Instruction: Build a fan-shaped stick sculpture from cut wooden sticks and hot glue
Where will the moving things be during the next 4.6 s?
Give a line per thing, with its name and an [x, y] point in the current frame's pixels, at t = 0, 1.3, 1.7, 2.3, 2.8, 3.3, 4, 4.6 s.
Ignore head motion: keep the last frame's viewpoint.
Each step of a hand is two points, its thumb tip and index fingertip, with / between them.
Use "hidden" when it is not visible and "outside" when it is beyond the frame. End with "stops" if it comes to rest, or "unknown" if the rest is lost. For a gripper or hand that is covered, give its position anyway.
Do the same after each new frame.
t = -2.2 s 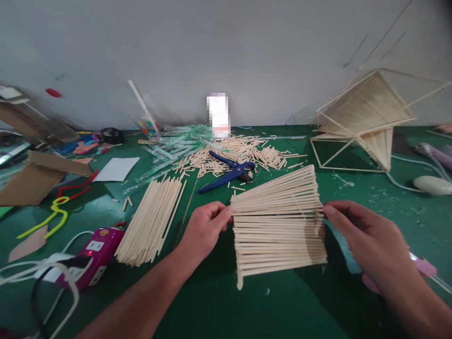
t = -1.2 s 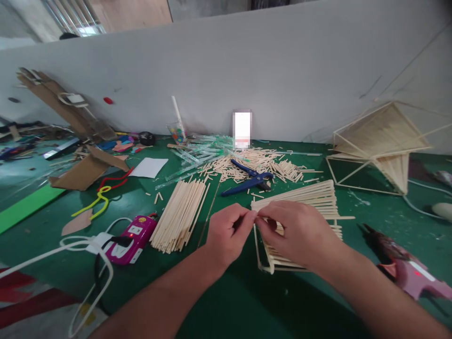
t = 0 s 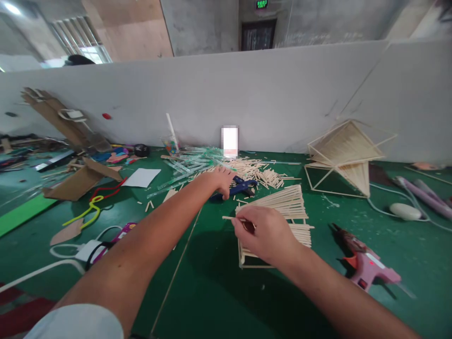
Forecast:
long wooden stick: [269, 223] [250, 204] [249, 203] [246, 198] [242, 198] [246, 209] [244, 201] [247, 206]
blue cutting pliers: [239, 186] [235, 207] [235, 208] [236, 207] [234, 207] [237, 215] [234, 208] [237, 213]
left hand: [226, 201]/[238, 175] [224, 222]/[228, 185] [225, 222]/[227, 204] [227, 223]/[227, 210] stops
right hand: [239, 221]/[247, 233] [250, 209]/[248, 218] [250, 207]/[256, 224] [250, 204]/[252, 217] [247, 202]/[254, 219] [252, 208]/[261, 232] [251, 208]/[258, 222] [252, 209]/[258, 229]

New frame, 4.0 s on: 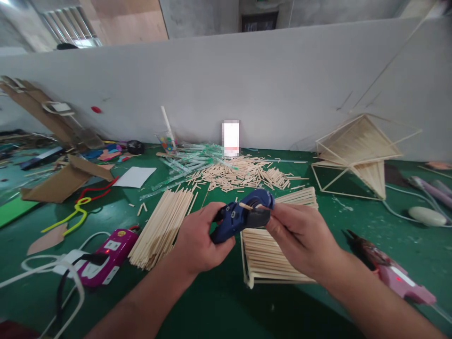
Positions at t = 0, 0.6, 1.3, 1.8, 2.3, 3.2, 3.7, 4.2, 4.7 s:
long wooden stick: [251, 209] [256, 216] [260, 226] [258, 212] [256, 228] [299, 229] stops
blue cutting pliers: [238, 216] [241, 221] [243, 228] [243, 218] [240, 226] [241, 193] [241, 184] stops
left hand: [228, 232]/[230, 213] [229, 235]/[232, 217] [232, 239]/[235, 214] [231, 237]/[234, 218] [232, 235]/[236, 196] unknown
right hand: [261, 219]/[270, 237] [265, 222]/[272, 247] [268, 229]/[278, 257] [265, 218]/[273, 246] [266, 227]/[281, 265] [256, 214]/[259, 223] [257, 214]/[259, 222] [256, 221]/[258, 230] [255, 225]/[258, 234]

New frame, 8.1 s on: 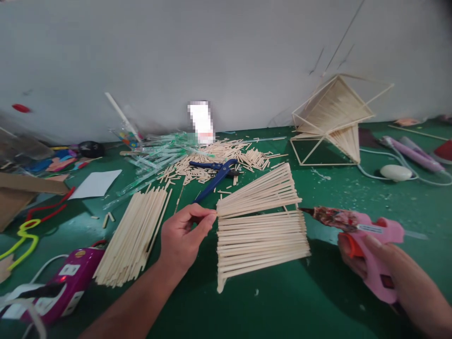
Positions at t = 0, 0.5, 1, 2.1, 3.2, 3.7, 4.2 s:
pink hot glue gun: hidden [361, 230] [361, 230] [367, 230] [367, 230] [374, 237] [294, 238]
left hand: [211, 217]/[213, 217] [213, 218]/[215, 217] [213, 217]/[215, 217] [215, 217]/[217, 216] [217, 214]/[218, 217] [217, 214]/[217, 219] [214, 278]/[222, 262]

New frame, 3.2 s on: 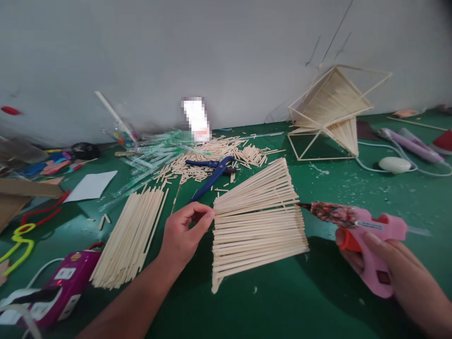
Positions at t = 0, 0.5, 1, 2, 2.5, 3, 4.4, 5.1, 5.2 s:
fan-shaped stick sculpture: [258, 222] [258, 222] [258, 222] [260, 219] [285, 221] [292, 221] stops
pink hot glue gun: [362, 226] [372, 232] [301, 231] [146, 230] [171, 260] [197, 293] hidden [212, 284] [212, 282]
left hand: [212, 213]/[213, 216] [212, 213]/[213, 218] [205, 280]/[215, 263] [147, 242]/[166, 227] [185, 272]/[193, 265] [208, 304]/[210, 308] unknown
right hand: [357, 230]/[341, 236] [369, 239]/[354, 246] unknown

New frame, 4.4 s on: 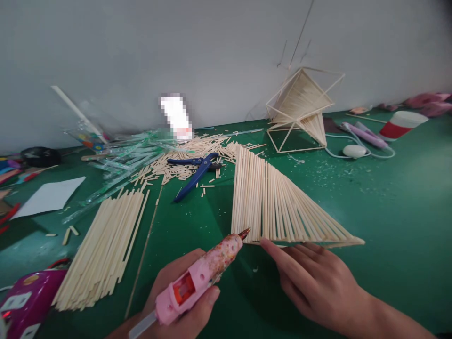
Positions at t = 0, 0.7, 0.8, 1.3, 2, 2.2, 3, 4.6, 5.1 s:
pink hot glue gun: hidden [201, 278] [201, 277] [201, 279] [242, 308] [258, 306] [235, 297] [235, 297] [233, 292]
right hand: [286, 268]/[265, 243] [285, 269]/[266, 239] [285, 268]/[267, 238] [285, 269]/[263, 242] outside/[227, 309] [270, 336]/[243, 312] [287, 247]/[273, 248] [289, 244]/[286, 252] [289, 243]/[283, 251]

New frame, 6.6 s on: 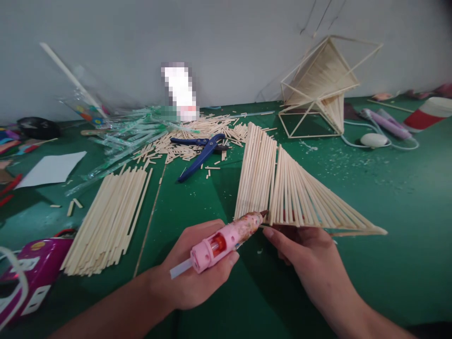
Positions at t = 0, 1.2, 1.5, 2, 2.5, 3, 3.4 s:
left hand: [235, 253]/[241, 240] [235, 257]/[237, 254] [237, 256]/[245, 240] [239, 252]/[248, 239] [236, 250]/[237, 257] [237, 248]/[237, 257] [240, 247]/[252, 242]
right hand: [264, 228]/[266, 229] [268, 228]/[269, 226] [282, 224]/[280, 231] [267, 223]/[272, 234] [267, 224]/[271, 221] [268, 224]/[272, 233] [268, 223]/[273, 234]

